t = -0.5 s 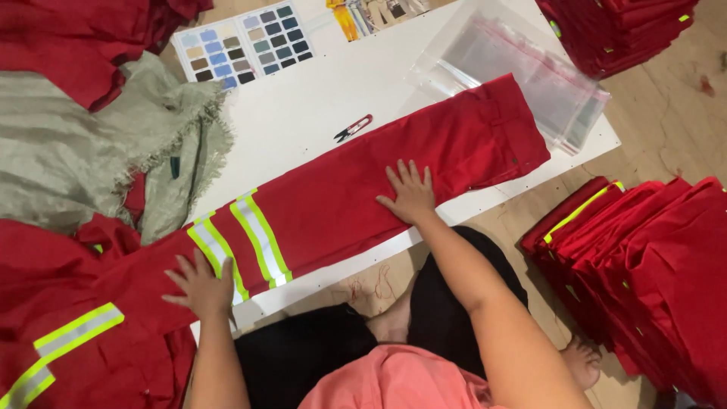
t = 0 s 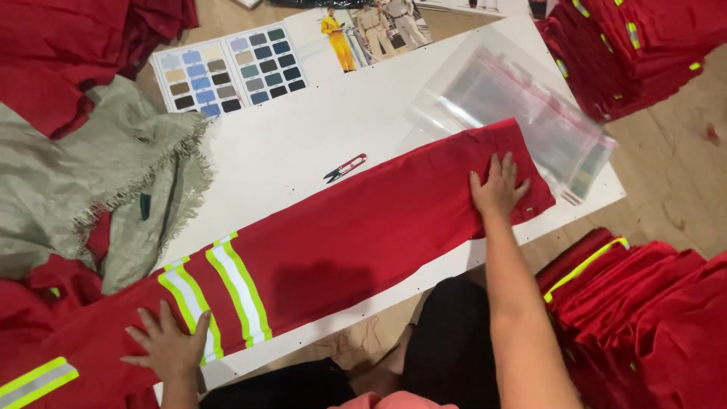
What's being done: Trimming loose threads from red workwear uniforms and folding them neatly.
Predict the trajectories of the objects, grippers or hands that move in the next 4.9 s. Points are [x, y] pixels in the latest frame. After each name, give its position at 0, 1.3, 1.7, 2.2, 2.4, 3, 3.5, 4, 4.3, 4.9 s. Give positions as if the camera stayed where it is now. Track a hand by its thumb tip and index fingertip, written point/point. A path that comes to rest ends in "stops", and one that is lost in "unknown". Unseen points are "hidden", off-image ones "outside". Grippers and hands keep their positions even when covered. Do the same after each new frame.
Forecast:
red work trousers with reflective stripes: [324, 257] [312, 242] [335, 221] [312, 229] [309, 231] [315, 226] [279, 274] [318, 223] [321, 233] [321, 233]
left hand: [209, 311]/[163, 305] [30, 346]/[32, 351] [121, 342]/[119, 342] [131, 324]/[131, 328] [136, 326]/[133, 331] [143, 322]/[137, 328] [48, 336]/[50, 339] [120, 326]/[143, 330] [120, 333]/[112, 342] [228, 267]/[192, 256]
right hand: [473, 175]/[493, 162] [556, 134]/[551, 134] [508, 198]/[514, 185] [363, 228]/[370, 198] [352, 235]/[360, 200] [355, 237]/[365, 203] [361, 238]/[369, 204] [354, 242]/[362, 207] [357, 256]/[363, 221] [366, 179]/[387, 155]

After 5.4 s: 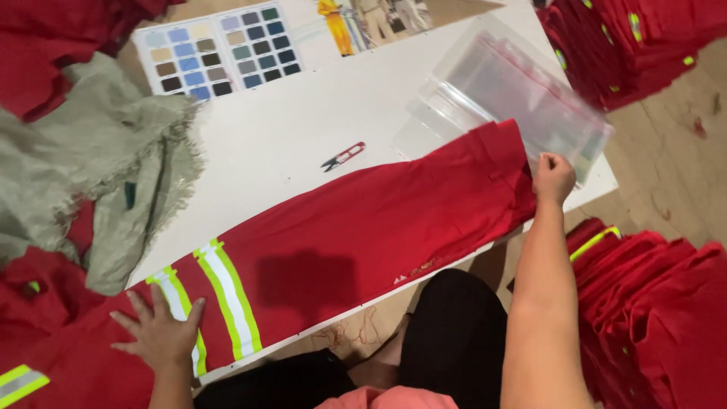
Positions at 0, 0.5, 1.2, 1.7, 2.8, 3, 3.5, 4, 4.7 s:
red work trousers with reflective stripes: [316, 256] [310, 250] [306, 263] [306, 263] [306, 263] [306, 263] [306, 263] [306, 263] [300, 276]
left hand: [204, 301]/[151, 286] [202, 298]/[150, 286] [197, 305]/[149, 292] [179, 307]/[159, 288] [188, 304]/[163, 286] [190, 300]/[158, 285] [192, 290]/[154, 284] [254, 306]/[228, 293] [175, 350]/[177, 347]
right hand: [543, 158]/[543, 157] [511, 168]/[522, 178] [434, 169]/[452, 149] [192, 338]/[169, 298] [197, 285]/[182, 259] [271, 238]/[274, 206] [436, 186]/[462, 168] [360, 237]/[383, 210] [252, 311]/[253, 273]

